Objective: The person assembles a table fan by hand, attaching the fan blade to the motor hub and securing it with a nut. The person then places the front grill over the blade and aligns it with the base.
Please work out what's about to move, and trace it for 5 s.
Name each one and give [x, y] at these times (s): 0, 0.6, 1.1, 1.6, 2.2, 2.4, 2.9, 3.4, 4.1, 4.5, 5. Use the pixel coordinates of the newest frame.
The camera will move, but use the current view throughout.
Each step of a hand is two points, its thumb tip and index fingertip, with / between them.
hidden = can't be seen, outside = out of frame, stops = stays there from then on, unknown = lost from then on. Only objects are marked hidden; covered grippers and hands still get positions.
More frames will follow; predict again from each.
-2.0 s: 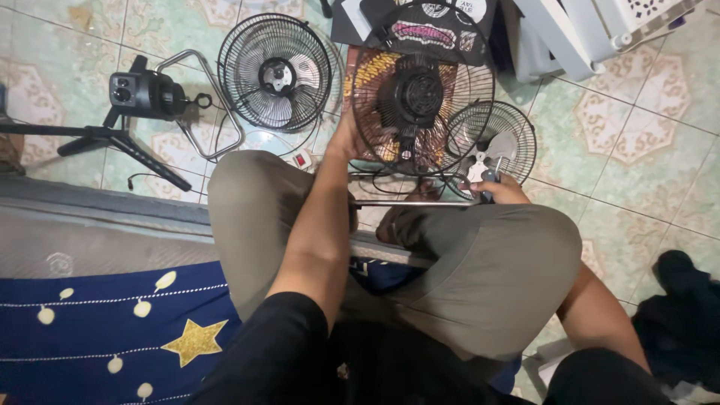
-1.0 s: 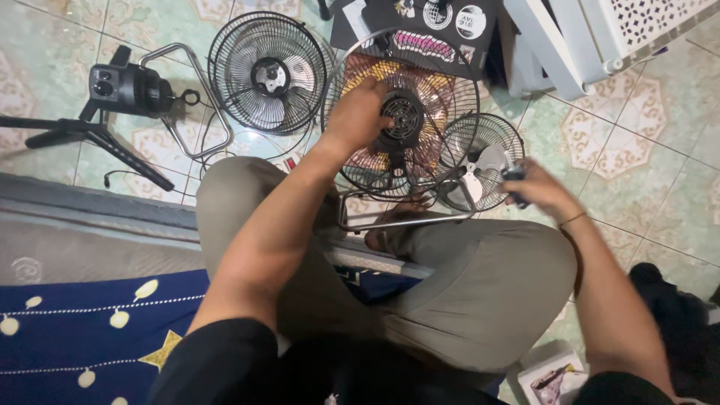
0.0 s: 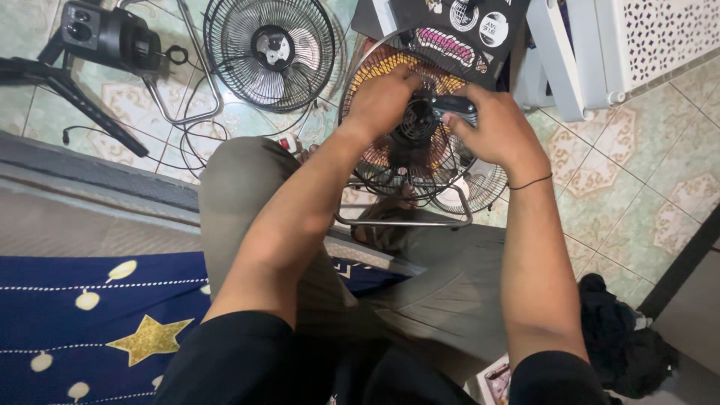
black and silver folding multi-tool: [454, 105] [460, 105] [445, 98] [442, 94] [430, 94] [428, 102] [429, 95] [436, 79] [432, 88] [424, 85] [420, 95]
left hand: [398, 101]/[413, 90] [394, 109]/[412, 92] [399, 97]/[411, 90] [403, 95]/[409, 93] [394, 97]/[412, 83] [394, 96]/[410, 84] [399, 92]/[408, 87] [410, 107]/[417, 71] [419, 107]/[420, 82] [420, 104]/[420, 70] [417, 110]/[420, 74]
right hand: [447, 120]/[459, 97] [455, 107]/[462, 89] [442, 95]/[450, 80] [440, 92]/[448, 76] [427, 104]/[426, 81] [417, 104]/[420, 82] [415, 99]/[440, 73] [418, 86]/[441, 54] [408, 99]/[446, 85] [431, 89]/[426, 61] [422, 115]/[420, 81]

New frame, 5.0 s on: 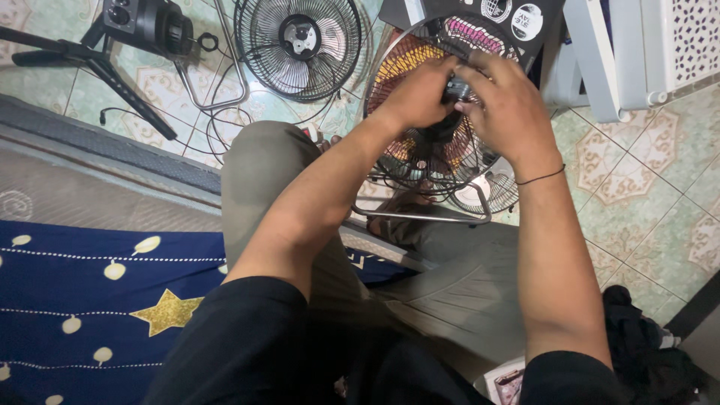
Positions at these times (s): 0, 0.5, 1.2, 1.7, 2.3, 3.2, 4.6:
black and silver folding multi-tool: [459, 89] [478, 84] [467, 86] [468, 84] [474, 89] [475, 94] [470, 84]
left hand: [453, 105]/[460, 68] [443, 92]/[457, 67] [440, 91]/[466, 66] [442, 100]/[468, 60] [456, 98]/[472, 63] [463, 108]/[481, 65] [456, 106]/[464, 66]
right hand: [458, 110]/[461, 75] [456, 97]/[480, 69] [456, 78]/[493, 75] [460, 104]/[478, 68] [462, 89]/[473, 71] [469, 120]/[473, 73] [447, 91]/[478, 81]

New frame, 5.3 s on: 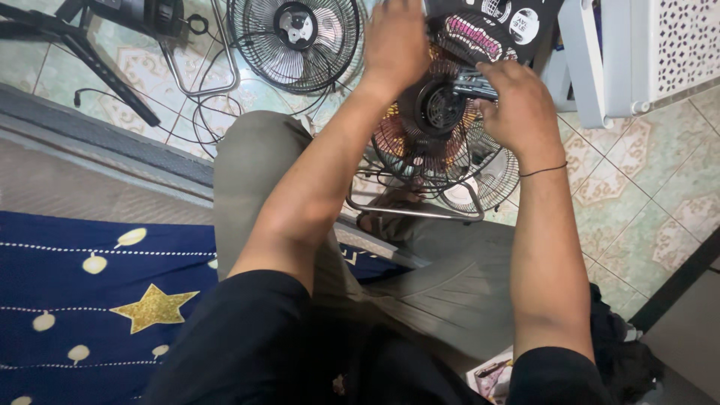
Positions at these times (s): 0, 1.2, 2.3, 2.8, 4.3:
left hand: [422, 43]/[423, 5] [414, 42]/[418, 22] [451, 82]/[472, 56] [461, 90]/[469, 62] [448, 89]/[470, 62]
right hand: [480, 107]/[480, 67] [453, 87]/[486, 46] [480, 103]/[473, 59] [461, 88]/[498, 51] [448, 80]/[466, 66]

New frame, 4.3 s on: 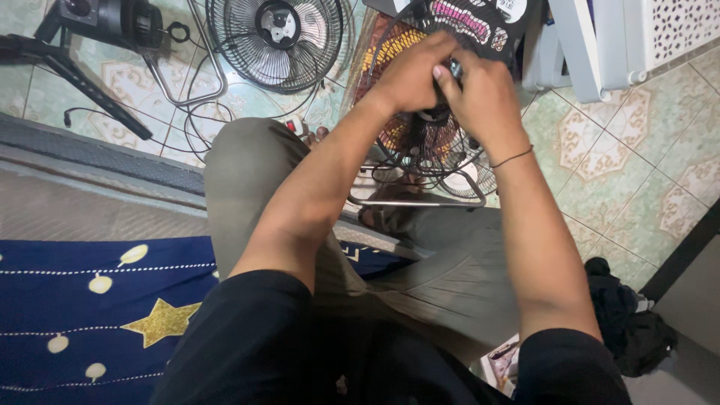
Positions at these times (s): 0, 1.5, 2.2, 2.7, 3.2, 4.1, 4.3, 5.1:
black fan with rear wire grille and chrome stand: [436, 96] [438, 98] [436, 100] [438, 100] [432, 101] [432, 100] [427, 99] [467, 109]
black and silver folding multi-tool: [456, 70] [463, 74] [458, 71] [453, 92] [455, 69] [533, 55] [547, 62] [507, 102]
left hand: [437, 79]/[457, 49] [445, 87]/[453, 49] [431, 77]/[449, 31] [432, 71]/[442, 55] [437, 81]/[444, 43] [433, 66]/[460, 45] [433, 66]/[459, 47] [526, 116]/[520, 90]
right hand: [437, 70]/[454, 53] [457, 93]/[472, 55] [439, 88]/[479, 39] [457, 119]/[438, 71] [432, 91]/[464, 59] [562, 40]/[559, 42] [581, 44]/[550, 52] [510, 133]/[494, 104]

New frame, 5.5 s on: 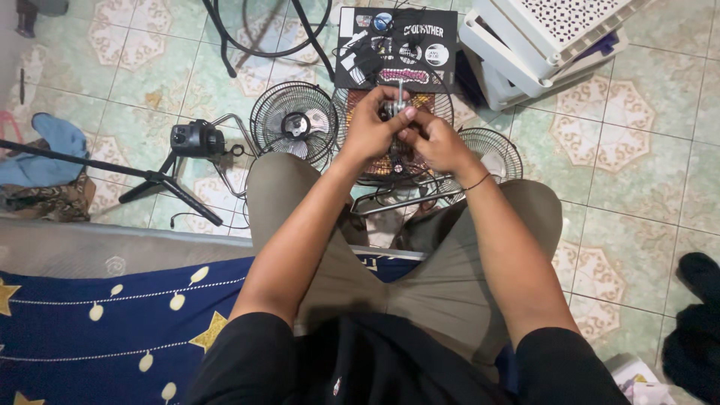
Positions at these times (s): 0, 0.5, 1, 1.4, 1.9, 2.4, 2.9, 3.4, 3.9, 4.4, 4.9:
black and silver folding multi-tool: [401, 111] [416, 117] [430, 146] [425, 143] [421, 143] [420, 143] [419, 142] [406, 137] [394, 131] [388, 135] [409, 123]
left hand: [412, 109]/[405, 97] [412, 106]/[405, 98] [399, 150]/[390, 143] [401, 147]/[395, 151] [401, 145]/[394, 151] [401, 145]/[395, 151] [400, 146]/[394, 150] [396, 150]/[392, 149] stops
right hand: [402, 132]/[397, 122] [403, 126]/[421, 102] [434, 159]/[433, 135] [425, 159]/[431, 132] [423, 159]/[427, 133] [423, 158]/[427, 131] [423, 158]/[422, 131] [400, 146]/[409, 122] [393, 135]/[394, 117] [385, 143]/[380, 117] [395, 118]/[417, 118]

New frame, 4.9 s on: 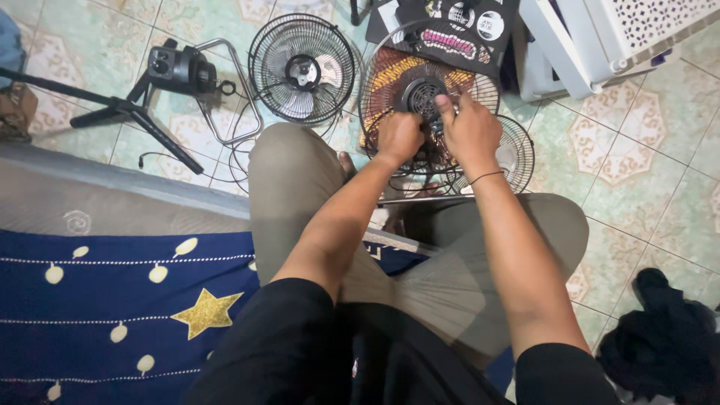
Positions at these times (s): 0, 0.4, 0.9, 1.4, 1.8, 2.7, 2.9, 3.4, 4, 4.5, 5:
black and silver folding multi-tool: [450, 110] [434, 118] [444, 126] [475, 118] [464, 127] [453, 127] [453, 126] [449, 121] [473, 98] [453, 125] [444, 127]
left hand: [421, 132]/[418, 129] [424, 134]/[420, 128] [405, 108]/[402, 99] [386, 86]/[371, 67] [389, 93]/[381, 71] [385, 88]/[382, 70] [386, 88]/[382, 70] [387, 87]/[382, 70] [394, 81]/[381, 64] [448, 146]/[460, 102] [448, 132]/[457, 118]
right hand: [437, 102]/[459, 106] [441, 108]/[443, 101] [446, 143]/[444, 113] [484, 114]/[481, 114] [464, 138]/[468, 113] [459, 140]/[452, 113] [461, 141]/[448, 116] [450, 134]/[454, 109] [466, 98]/[473, 133] [459, 102]/[466, 119] [442, 123]/[459, 102]

